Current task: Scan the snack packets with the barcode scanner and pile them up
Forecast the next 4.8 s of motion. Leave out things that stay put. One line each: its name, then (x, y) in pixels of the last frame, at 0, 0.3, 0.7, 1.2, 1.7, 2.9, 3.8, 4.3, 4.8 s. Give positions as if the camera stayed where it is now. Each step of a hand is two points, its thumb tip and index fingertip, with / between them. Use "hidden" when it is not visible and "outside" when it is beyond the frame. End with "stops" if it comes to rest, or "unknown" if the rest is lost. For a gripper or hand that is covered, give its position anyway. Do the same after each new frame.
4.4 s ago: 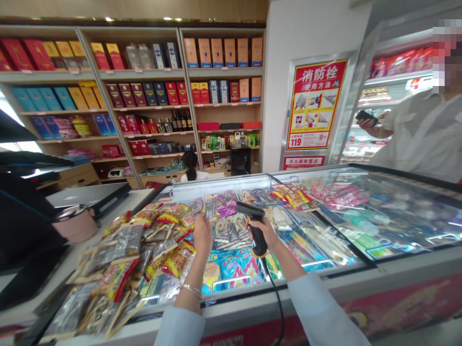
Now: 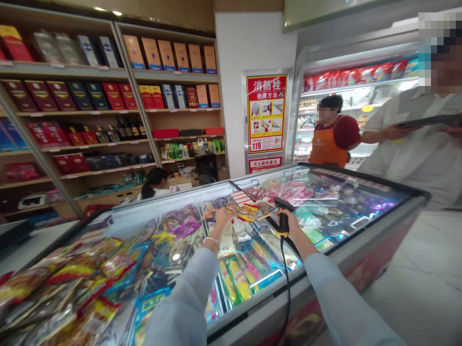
black corded barcode scanner: (284, 215) (269, 214) (219, 242) (200, 257) (195, 264) (169, 258) (147, 274) (170, 235) (268, 219)
yellow and red snack packet: (233, 207) (210, 214) (159, 230) (143, 238) (135, 239) (12, 253) hidden hidden hidden
right hand: (279, 209)/(281, 211) (265, 210)/(265, 212) (214, 237)/(214, 238) (192, 251)/(192, 254) (188, 259)/(187, 263) (160, 253)/(161, 256) (138, 270)/(141, 273) (163, 229)/(164, 230) (262, 215)/(261, 215)

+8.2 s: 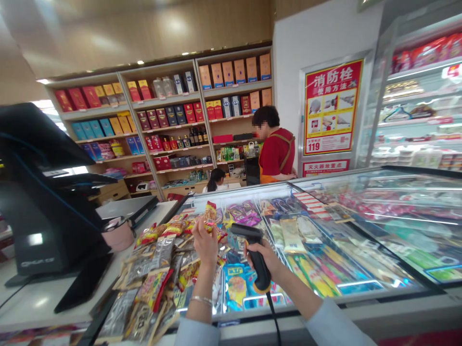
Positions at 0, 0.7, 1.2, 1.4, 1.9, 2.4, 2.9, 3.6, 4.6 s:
left hand: (211, 226)/(202, 217) (211, 224)/(201, 214) (210, 228)/(214, 218) (211, 227)/(209, 214) (212, 230)/(205, 215) (213, 230)/(206, 216) (206, 221)/(198, 218) (215, 223)/(205, 217) (215, 222)/(203, 215)

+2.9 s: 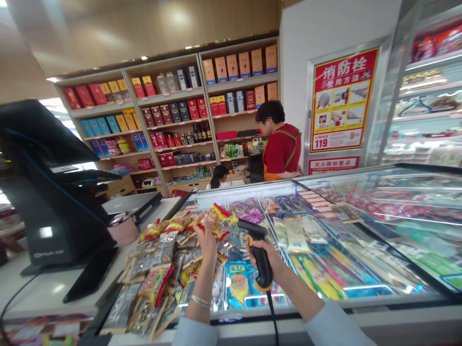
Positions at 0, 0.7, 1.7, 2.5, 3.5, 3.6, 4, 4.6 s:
yellow and red snack packet: (217, 217) (214, 215) (209, 217) (211, 220) (209, 221) (209, 221) (207, 221) (218, 222)
left hand: (208, 218)/(200, 216) (217, 221)/(206, 215) (217, 220)/(205, 212) (212, 218)/(214, 215) unknown
right hand: (252, 242)/(248, 243) (251, 244)/(247, 249) (250, 247)/(248, 248) (246, 252)/(242, 252) (247, 250)/(245, 251) (247, 250)/(245, 250) (247, 250)/(246, 253) (251, 241)/(248, 242)

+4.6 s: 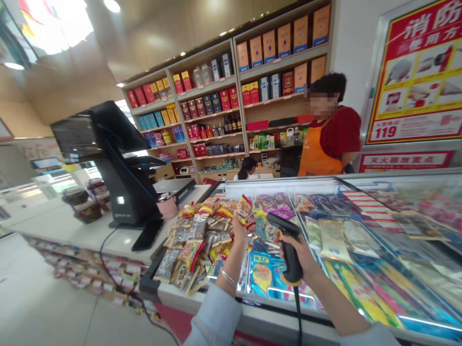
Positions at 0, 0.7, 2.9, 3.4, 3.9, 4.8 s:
black corded barcode scanner: (289, 245) (285, 245) (284, 256) (285, 254) (308, 253) (230, 251)
yellow and red snack packet: (245, 211) (241, 210) hidden (236, 218) (235, 221) (159, 234)
right hand: (279, 236)/(276, 236) (278, 237)/(273, 238) (273, 255)/(276, 264) (274, 250)/(276, 258) (299, 240)/(294, 244) (226, 241)/(223, 244)

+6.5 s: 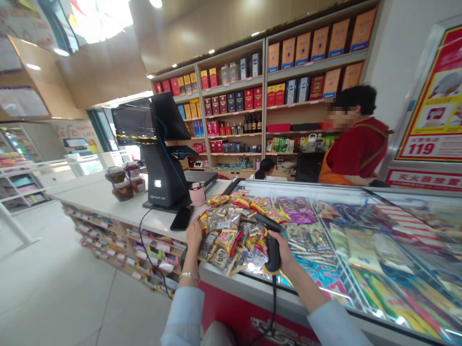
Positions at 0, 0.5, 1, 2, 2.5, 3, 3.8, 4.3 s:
black corded barcode scanner: (271, 240) (320, 240) outside outside outside outside (389, 250) (388, 243)
clear brownish snack packet: hidden hidden outside outside outside (415, 227) (319, 209) (321, 208)
left hand: (196, 220)/(200, 215) (226, 206)/(229, 200) (372, 222)/(369, 217) outside/(432, 228) outside/(446, 231) unknown
right hand: (269, 231)/(263, 233) (317, 230)/(310, 231) outside outside outside outside (379, 236)/(372, 242) (378, 231)/(372, 240)

